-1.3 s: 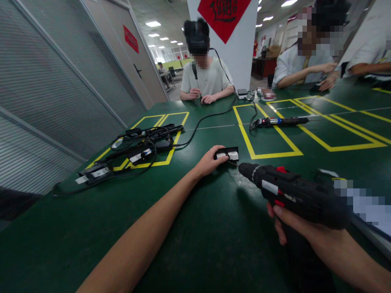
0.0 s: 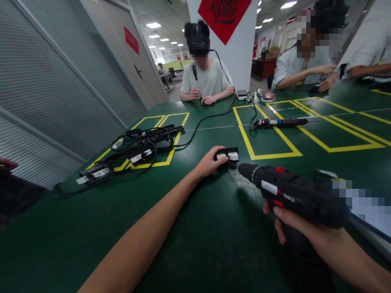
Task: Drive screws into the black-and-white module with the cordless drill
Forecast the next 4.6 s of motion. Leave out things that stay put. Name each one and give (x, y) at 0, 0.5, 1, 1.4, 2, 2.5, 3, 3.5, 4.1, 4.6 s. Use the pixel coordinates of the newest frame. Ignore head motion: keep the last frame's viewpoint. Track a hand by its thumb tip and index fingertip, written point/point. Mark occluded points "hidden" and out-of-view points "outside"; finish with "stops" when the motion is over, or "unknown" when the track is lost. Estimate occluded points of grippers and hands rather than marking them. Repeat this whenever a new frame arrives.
black cordless drill: (298, 200) (303, 201) (272, 192) (257, 204) (260, 207) stops
left hand: (228, 159)/(226, 149) (227, 158)/(228, 147) (229, 161)/(228, 146) (229, 165)/(232, 154) (228, 163)/(232, 155) (228, 164)/(232, 155) (226, 164)/(231, 154) (228, 164)/(229, 151) (175, 164)/(176, 160) (107, 195)/(109, 192)
right hand: (276, 205)/(270, 212) (278, 205)/(275, 208) (272, 206)/(275, 169) (268, 223)/(260, 185) unknown

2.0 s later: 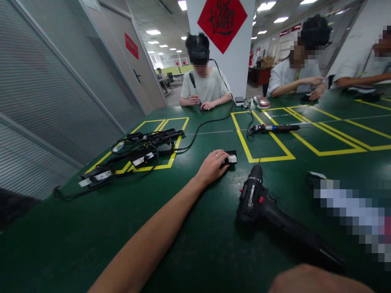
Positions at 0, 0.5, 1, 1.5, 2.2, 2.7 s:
left hand: (227, 165)/(231, 158) (227, 166)/(231, 158) (226, 167)/(230, 157) (227, 167)/(228, 154) (177, 166)/(178, 163) (110, 197)/(111, 194)

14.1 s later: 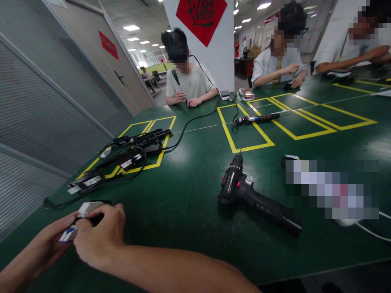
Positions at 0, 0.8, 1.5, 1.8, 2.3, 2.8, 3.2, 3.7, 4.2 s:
white module with blue switch: (79, 221) (177, 167) (186, 172) (184, 173) (183, 175) (190, 174) (196, 176) (199, 169) (201, 167)
black mounting bracket: (93, 218) (183, 171) (185, 165) (182, 166) (181, 170) (189, 169) stops
right hand: (85, 219)/(92, 214) (190, 179)/(191, 173) (199, 176)/(200, 170) (199, 180)/(200, 173) (199, 182)/(200, 176) (203, 188)/(203, 183) (201, 181)/(196, 169) (205, 170)/(199, 165) (207, 167)/(200, 162)

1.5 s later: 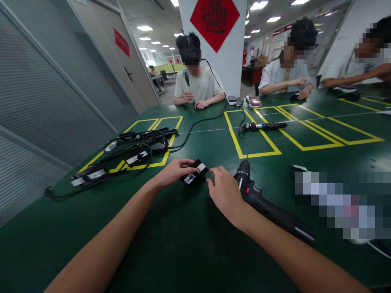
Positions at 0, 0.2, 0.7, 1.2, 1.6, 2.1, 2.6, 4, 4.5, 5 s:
white module with blue switch: (194, 173) (193, 174) (192, 177) (199, 176) (204, 179) (209, 172) (210, 169) (202, 163) (204, 161) (201, 171)
black mounting bracket: (194, 167) (191, 167) (189, 171) (198, 171) (200, 173) (201, 169) (200, 170) (210, 166) (210, 172) (194, 174)
left hand: (197, 169)/(199, 166) (195, 173)/(197, 166) (192, 178)/(197, 168) (199, 184)/(201, 168) (201, 184)/(205, 169) (204, 178)/(205, 166) (206, 183)/(205, 164) (198, 186)/(211, 181) (202, 182)/(215, 174) (199, 186)/(203, 169)
right hand: (208, 179)/(209, 173) (207, 183)/(208, 176) (207, 185)/(208, 179) (212, 191)/(212, 186) (211, 184)/(206, 172) (215, 173)/(209, 168) (217, 171)/(210, 164) (213, 177)/(211, 170) (209, 176)/(208, 171) (245, 214)/(238, 183)

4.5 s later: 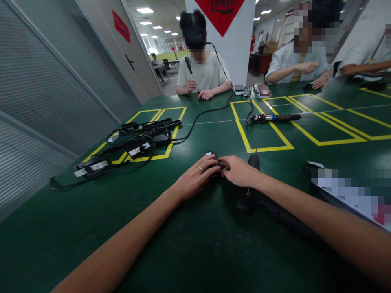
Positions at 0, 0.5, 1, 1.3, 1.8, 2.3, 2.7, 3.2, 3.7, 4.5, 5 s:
white module with blue switch: (210, 155) (207, 166) (206, 165) (205, 166) (204, 169) (205, 169) (205, 170) (204, 170) (203, 168) (203, 161) (202, 174)
black mounting bracket: (216, 166) (199, 168) (197, 167) (196, 167) (199, 164) (201, 163) (199, 163) (197, 166) (194, 170) (189, 163) (193, 158)
left hand: (208, 177)/(222, 169) (204, 181)/(208, 164) (198, 180)/(202, 166) (200, 182)/(199, 169) (194, 180)/(198, 169) (195, 176)/(200, 168) (200, 180)/(202, 160) (199, 180)/(203, 160) (203, 179)/(203, 159) (193, 172)/(193, 154) (187, 170)/(196, 158)
right hand: (216, 171)/(214, 165) (255, 213)/(247, 179) (221, 181)/(217, 177) (216, 170)/(215, 165) (225, 169)/(225, 163) (223, 172)/(222, 166) (221, 167)/(219, 161) (211, 174)/(207, 162) (208, 172)/(203, 168) (210, 166)/(207, 160) (209, 175)/(204, 170)

